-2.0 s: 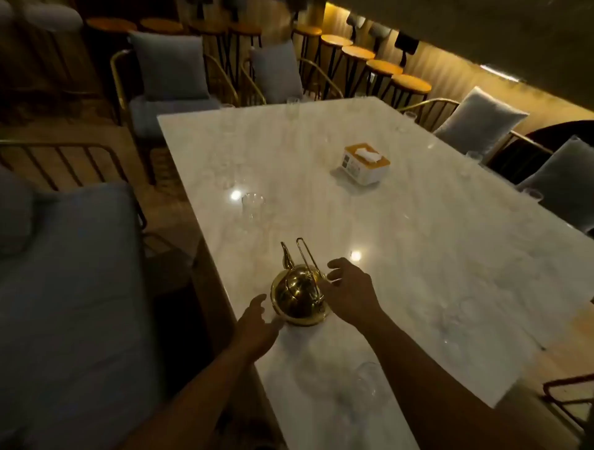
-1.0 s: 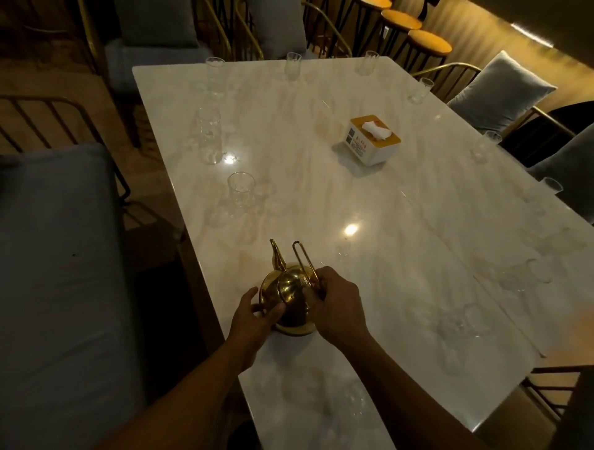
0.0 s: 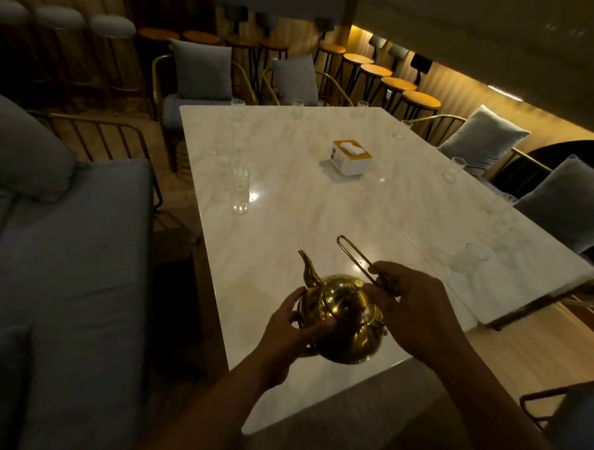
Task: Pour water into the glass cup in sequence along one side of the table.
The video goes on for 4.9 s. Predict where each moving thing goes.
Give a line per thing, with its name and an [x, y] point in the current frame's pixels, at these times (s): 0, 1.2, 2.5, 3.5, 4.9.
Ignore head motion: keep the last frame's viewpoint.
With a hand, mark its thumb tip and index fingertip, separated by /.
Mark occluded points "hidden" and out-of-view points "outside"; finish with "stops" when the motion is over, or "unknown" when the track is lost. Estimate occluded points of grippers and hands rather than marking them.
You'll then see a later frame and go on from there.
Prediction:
golden kettle: [342, 317] [343, 395] [347, 388] [348, 385] [438, 344]
left hand: [333, 322]/[313, 286] [338, 376]/[326, 357] [335, 364]/[326, 358] [336, 358]/[326, 355] [435, 330]/[403, 311]
right hand: [364, 282]/[366, 263] [361, 356]/[364, 329] [353, 333]/[359, 309] [353, 329]/[358, 306] [471, 318]/[472, 298]

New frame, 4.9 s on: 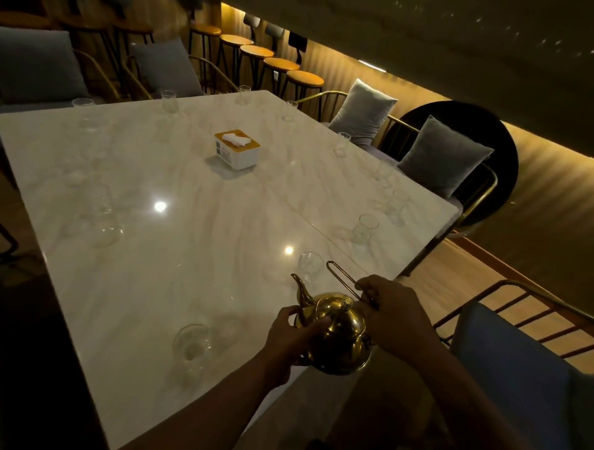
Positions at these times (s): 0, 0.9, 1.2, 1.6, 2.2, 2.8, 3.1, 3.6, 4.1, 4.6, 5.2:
golden kettle: [338, 332] [374, 286] [378, 286] [381, 286] [384, 285] [385, 286] [385, 287] [383, 272] [422, 239] [429, 228] [429, 229]
left hand: [330, 322]/[305, 306] [361, 274]/[345, 280] [364, 273]/[348, 282] [366, 273]/[351, 283] [367, 273]/[352, 282] [368, 272]/[353, 283] [367, 273]/[353, 282] [375, 261]/[349, 261] [413, 233]/[383, 230] [418, 222]/[400, 225] [416, 220]/[397, 231]
right hand: [357, 300]/[355, 279] [372, 248]/[364, 231] [373, 248]/[364, 232] [375, 247]/[367, 231] [378, 246]/[369, 230] [378, 244]/[369, 229] [379, 246]/[370, 231] [396, 248]/[388, 235] [438, 215]/[431, 198] [438, 202]/[431, 189] [426, 197]/[419, 192]

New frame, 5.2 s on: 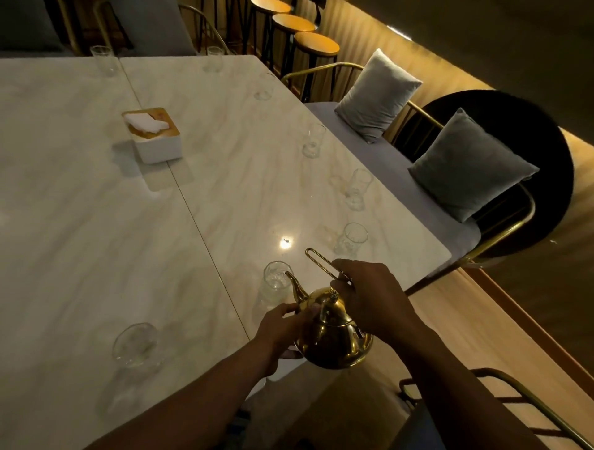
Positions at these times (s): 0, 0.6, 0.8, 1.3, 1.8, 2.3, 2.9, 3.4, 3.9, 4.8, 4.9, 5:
golden kettle: [333, 328] [344, 321] [345, 322] [350, 326] [349, 326] [359, 306] [417, 276] [425, 263] stops
left hand: [319, 307]/[304, 306] [324, 302]/[312, 305] [325, 303]/[313, 306] [328, 307]/[318, 311] [329, 307]/[316, 309] [347, 293]/[320, 284] [403, 266]/[378, 260] [414, 248]/[390, 253] [408, 245]/[391, 254] stops
right hand: [334, 277]/[330, 263] [336, 270]/[330, 252] [336, 270]/[330, 251] [339, 273]/[332, 251] [343, 275]/[335, 252] [372, 274]/[363, 253] [431, 244]/[422, 220] [429, 224]/[420, 207] [418, 216]/[410, 201] stops

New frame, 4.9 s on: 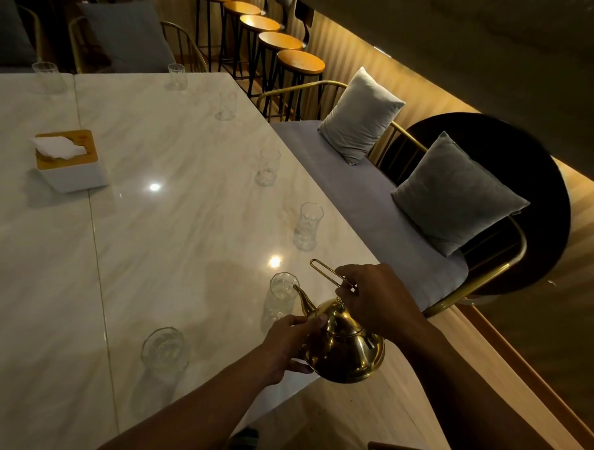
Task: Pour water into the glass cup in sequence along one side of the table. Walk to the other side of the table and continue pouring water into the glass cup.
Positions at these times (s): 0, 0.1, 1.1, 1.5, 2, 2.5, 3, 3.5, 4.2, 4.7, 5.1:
golden kettle: [343, 342] [342, 342] [343, 343] [339, 342] [347, 312] [333, 241] [317, 186] [295, 203] [291, 217] [286, 224] [284, 225]
left hand: [327, 321]/[315, 324] [326, 321]/[315, 324] [328, 322]/[317, 324] [333, 322]/[312, 312] [360, 248]/[355, 245] [349, 179]/[359, 191] [320, 170]/[324, 162] [301, 163]/[304, 161] [309, 172]/[305, 163] stops
right hand: [337, 285]/[334, 263] [336, 285]/[333, 263] [339, 286]/[334, 264] [349, 311]/[348, 289] [362, 264]/[364, 242] [347, 204]/[356, 178] [326, 190]/[330, 184] [305, 198]/[303, 204] [297, 213]/[302, 211] [296, 219]/[293, 223] [294, 219]/[291, 224]

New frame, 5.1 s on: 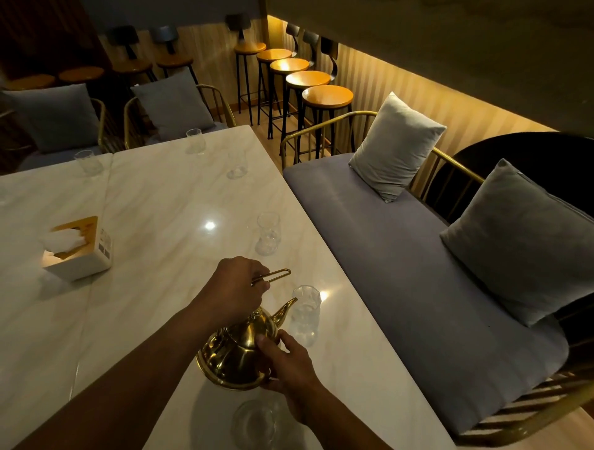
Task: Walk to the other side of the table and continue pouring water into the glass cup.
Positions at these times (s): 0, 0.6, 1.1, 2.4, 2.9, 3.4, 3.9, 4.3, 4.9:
golden kettle: [238, 349] [236, 351] [236, 352] [262, 344] [294, 316] [312, 279] [307, 249] [289, 229] [300, 233]
left hand: [268, 280]/[267, 265] [265, 281]/[264, 265] [268, 280]/[267, 265] [262, 290]/[259, 268] [276, 259]/[264, 237] [280, 233]/[258, 218] [280, 204]/[260, 191] [268, 197]/[253, 184] [277, 191]/[265, 188]
right hand: [255, 336]/[265, 331] [252, 336]/[261, 333] [253, 336]/[259, 333] [272, 329]/[285, 303] [297, 298]/[300, 267] [304, 266]/[311, 244] [300, 235]/[299, 214] [290, 220]/[275, 212] [296, 220]/[283, 227]

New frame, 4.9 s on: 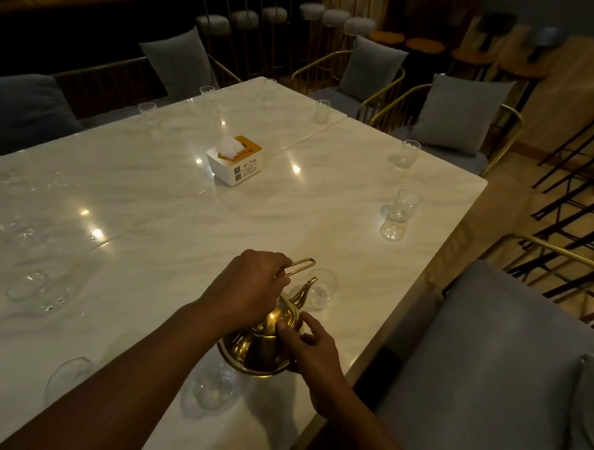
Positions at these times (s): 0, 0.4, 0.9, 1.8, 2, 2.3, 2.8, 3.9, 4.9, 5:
golden kettle: [260, 336] [260, 333] [263, 337] [260, 336] [261, 336] [259, 336] [259, 337] [289, 289] [400, 200] [399, 204]
left hand: [290, 272]/[294, 254] [300, 263]/[302, 248] [304, 264]/[304, 249] [303, 262]/[302, 247] [304, 261]/[303, 246] [304, 261]/[302, 246] [302, 263]/[301, 249] [309, 230]/[309, 206] [417, 163]/[415, 152] [419, 165]/[417, 155]
right hand: [276, 321]/[294, 306] [281, 317]/[286, 312] [285, 317]/[285, 317] [284, 315]/[284, 314] [285, 315]/[283, 313] [283, 316]/[282, 316] [284, 317]/[281, 319] [305, 281]/[323, 261] [407, 196]/[407, 199] [404, 201]/[404, 204]

